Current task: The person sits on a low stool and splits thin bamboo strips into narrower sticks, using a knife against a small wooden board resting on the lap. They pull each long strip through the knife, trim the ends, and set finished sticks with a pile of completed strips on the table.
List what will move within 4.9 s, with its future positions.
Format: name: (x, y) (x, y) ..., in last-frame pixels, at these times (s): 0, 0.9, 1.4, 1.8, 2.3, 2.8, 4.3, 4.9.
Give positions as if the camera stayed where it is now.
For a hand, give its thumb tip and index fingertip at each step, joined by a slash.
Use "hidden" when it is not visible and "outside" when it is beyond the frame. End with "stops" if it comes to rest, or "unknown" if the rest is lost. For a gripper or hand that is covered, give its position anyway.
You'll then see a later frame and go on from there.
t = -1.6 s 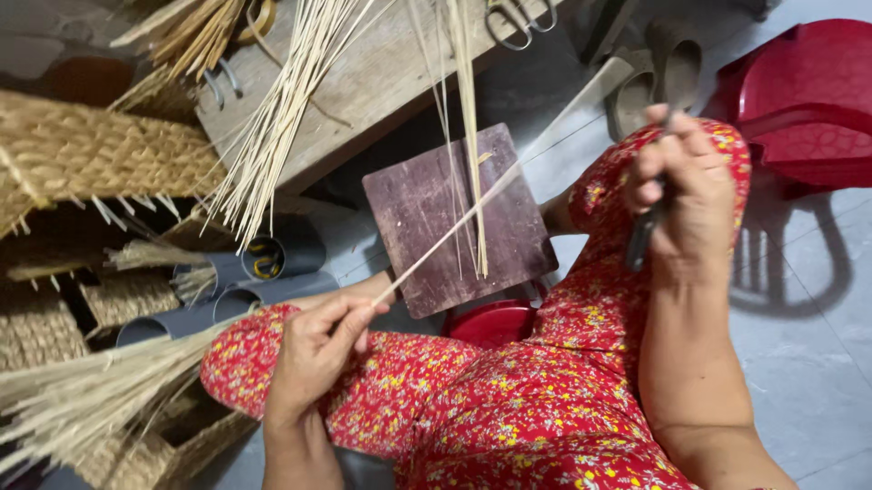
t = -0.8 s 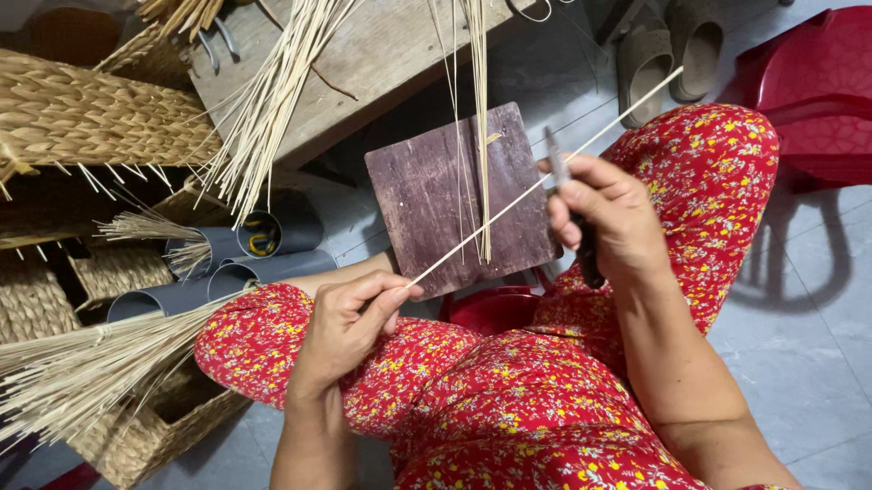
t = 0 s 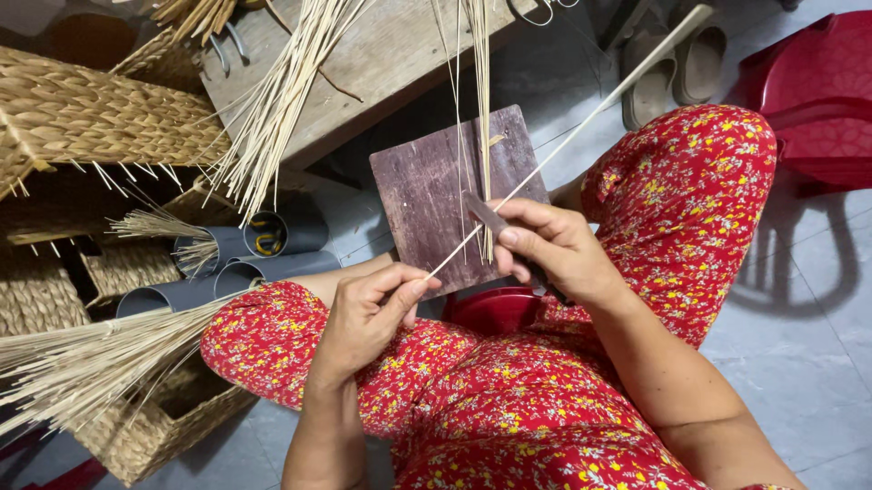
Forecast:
black-handled knife: (515, 248) (662, 183) (514, 280) (519, 247) (554, 221) (513, 250) (512, 246) (676, 159)
long bamboo strip: (538, 169) (413, 174) (210, 179) (391, 220) (541, 166) (529, 180) (489, 208) (446, 218)
left hand: (419, 286)/(431, 287) (361, 273)/(379, 264) (340, 199)/(336, 182) (437, 218)/(444, 203) (418, 232)/(419, 212) (444, 257)/(446, 252) (421, 268)/(424, 261) (381, 280)/(387, 274)
right hand: (512, 231)/(490, 205) (672, 132)/(658, 101) (507, 263)/(479, 239) (509, 227)/(492, 187) (547, 202)/(532, 161) (505, 235)/(484, 213) (502, 228)/(482, 205) (671, 128)/(665, 106)

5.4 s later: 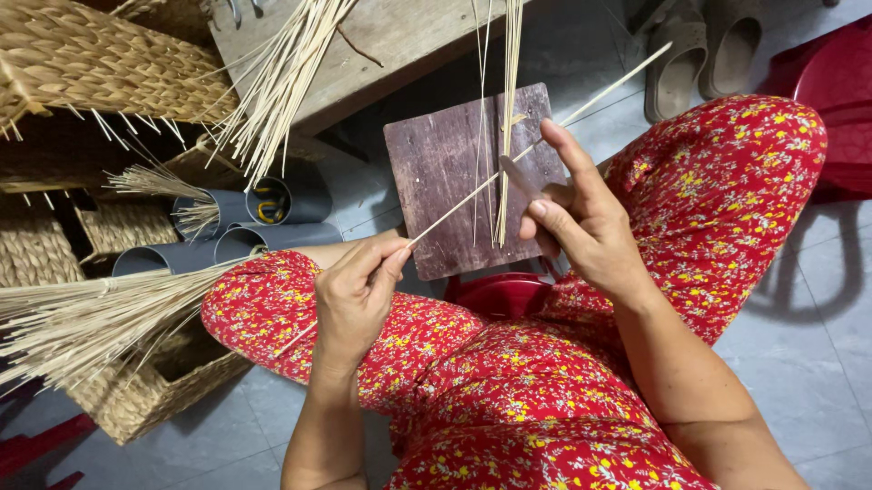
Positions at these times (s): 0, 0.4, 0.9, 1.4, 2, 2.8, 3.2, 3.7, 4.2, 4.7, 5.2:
black-handled knife: (537, 201) (553, 190) (625, 204) (545, 220) (685, 173) (576, 211) (667, 183) (530, 233) (646, 174) (541, 227) (566, 223)
long bamboo strip: (473, 195) (471, 199) (461, 199) (491, 214) (442, 239) (494, 219) (483, 232) (510, 199) (502, 218) (535, 176) (526, 193)
left hand: (403, 250)/(404, 238) (400, 250)/(399, 237) (416, 247)/(423, 238) (430, 265)/(438, 261) (393, 277)/(404, 275) (432, 267)/(444, 269) (407, 279)/(420, 281) (442, 265)/(453, 267) (415, 275)/(427, 278) (459, 251)/(474, 248) (444, 265)/(454, 264)
right hand: (539, 206)/(555, 127) (556, 189)/(552, 136) (619, 170)/(637, 108) (541, 200)/(523, 173) (692, 120)/(687, 93) (569, 184)/(549, 166) (677, 132)/(665, 105) (525, 216)/(503, 193) (651, 141)/(636, 119) (540, 205)/(519, 178) (556, 194)/(538, 176)

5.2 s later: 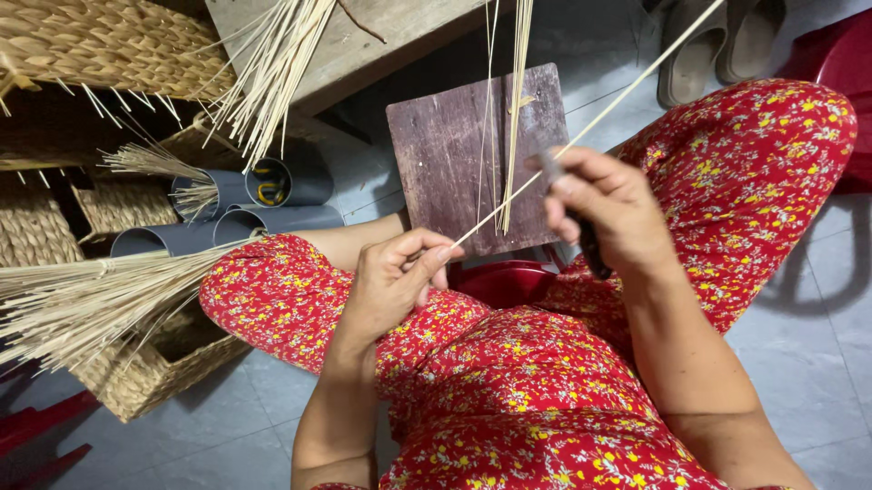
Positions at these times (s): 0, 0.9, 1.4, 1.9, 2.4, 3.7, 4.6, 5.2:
black-handled knife: (572, 211) (673, 155) (661, 165) (646, 167) (631, 177) (520, 84) (776, 39) (650, 80)
long bamboo strip: (531, 180) (438, 121) (497, 95) hidden hidden hidden hidden hidden
long bamboo strip: hidden hidden hidden hidden hidden outside (541, 38) (621, 36)
left hand: (445, 252)/(456, 251) (434, 160)/(442, 150) (502, 126)/(489, 105) (361, 49)/(356, 34) (342, 21)/(332, 19) (426, 106)/(431, 101) (355, 113)/(361, 113) (465, 104)/(470, 95)
right hand: (563, 181)/(545, 162) (690, 119)/(675, 95) (669, 130)/(655, 107) (649, 140)/(635, 118) (633, 147)/(617, 126) (505, 57)/(487, 30) outside (650, 47)/(641, 13)

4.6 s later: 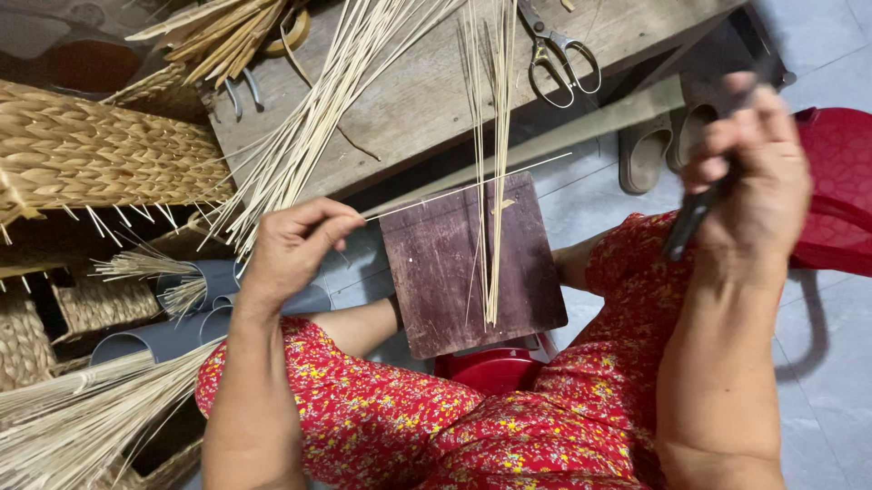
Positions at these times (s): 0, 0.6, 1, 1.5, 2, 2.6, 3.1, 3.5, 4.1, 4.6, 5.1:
black-handled knife: (715, 170) (615, 199) (641, 193) (641, 189) (588, 200) (598, 204) (672, 188) (672, 193) (672, 199) (633, 195) (587, 215)
long bamboo strip: (518, 157) (587, 162) (593, 170) (592, 171) (576, 153) (545, 178) (522, 196) (516, 200) (475, 181) (492, 198) (484, 197)
left hand: (350, 220)/(356, 218) (452, 209)/(456, 201) (408, 208)/(404, 193) (359, 162)/(358, 152) (472, 189)/(479, 165) (448, 232)/(454, 235) (410, 242)/(419, 244) (398, 239)/(406, 242) (383, 230)/(393, 232) (393, 239)/(402, 242) (404, 234)/(411, 237)
right hand: (746, 108)/(744, 85) (613, 174)/(602, 144) (640, 163)/(627, 139) (640, 161)/(627, 134) (582, 173)/(567, 145) (592, 176)/(576, 148) (683, 154)/(671, 124) (678, 162)/(680, 115) (686, 163)/(692, 113) (638, 166)/(628, 133) (583, 193)/(571, 144)

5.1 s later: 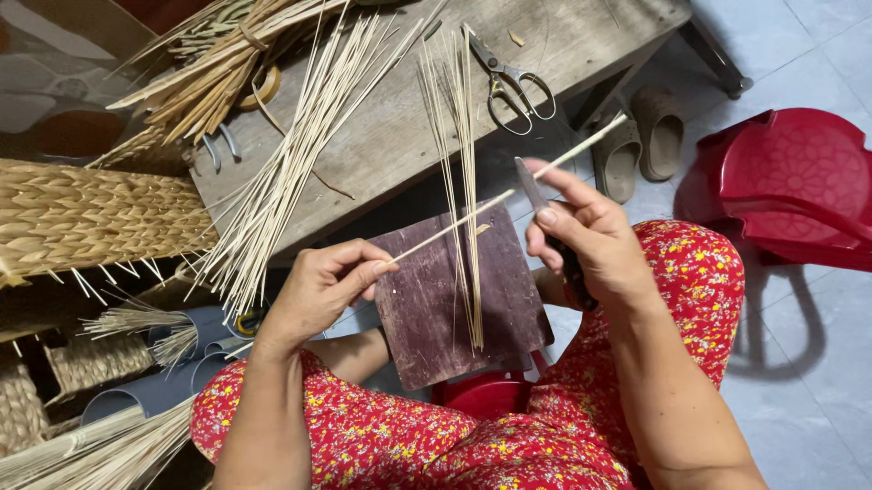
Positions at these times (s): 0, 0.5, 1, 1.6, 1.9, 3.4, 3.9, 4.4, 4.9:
black-handled knife: (556, 234) (689, 184) (500, 306) (541, 248) (532, 252) (652, 209) (641, 226) (591, 228) (704, 202)
long bamboo strip: (456, 225) (384, 211) (292, 194) (537, 190) (551, 182) (471, 238) (439, 221) (454, 231) (419, 203)
left hand: (383, 267)/(391, 269) (354, 219)/(365, 223) (349, 197)/(345, 186) (445, 253)/(446, 234) (445, 241)/(451, 231) (390, 278)/(402, 276) (372, 261)/(383, 255) (380, 268)/(389, 261) (363, 256)/(372, 251)
right hand: (549, 214)/(534, 168) (694, 149)/(690, 115) (493, 290)/(464, 251) (535, 227)/(518, 186) (523, 238)/(506, 194) (661, 182)/(653, 150) (645, 198)/(660, 133) (586, 204)/(580, 167) (703, 167)/(704, 131)

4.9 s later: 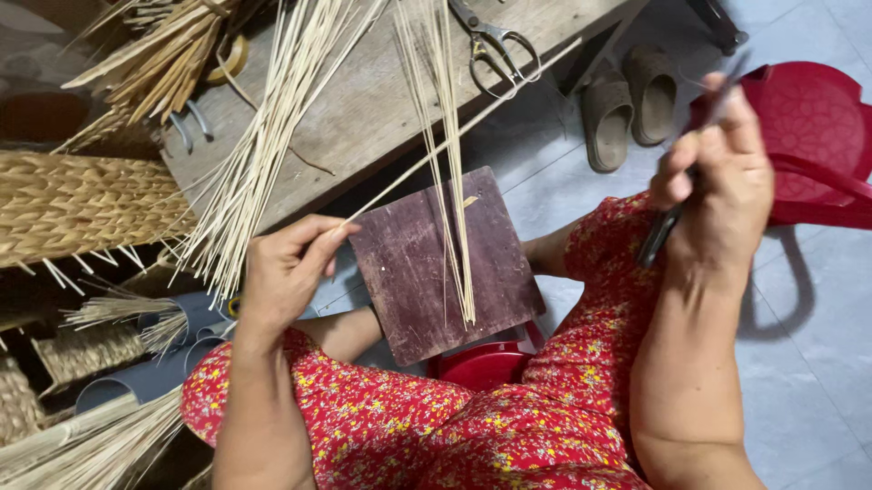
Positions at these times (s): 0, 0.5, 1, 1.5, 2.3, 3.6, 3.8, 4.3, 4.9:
black-handled knife: (695, 163) (510, 235) (562, 211) (621, 187) (641, 179) (663, 175) (626, 207) (610, 209) (534, 239)
long bamboo strip: (402, 177) (471, 200) (458, 212) (451, 217) (446, 233) (411, 218) (410, 217) (396, 213) (402, 248)
left hand: (346, 234)/(356, 229) (404, 246)/(416, 243) (389, 254)/(399, 247) (380, 259)/(391, 253) (377, 265)/(388, 256) (342, 251)/(351, 240) (343, 249)/(350, 238) (341, 247)/(349, 233) (413, 248)/(423, 237)
right hand: (693, 126)/(696, 88) (496, 216)/(475, 188) (555, 184)/(539, 158) (623, 156)/(611, 126) (667, 141)/(658, 115) (656, 152)/(677, 89) (627, 187)/(640, 106) (601, 191)/(587, 148) (530, 223)/(505, 187)

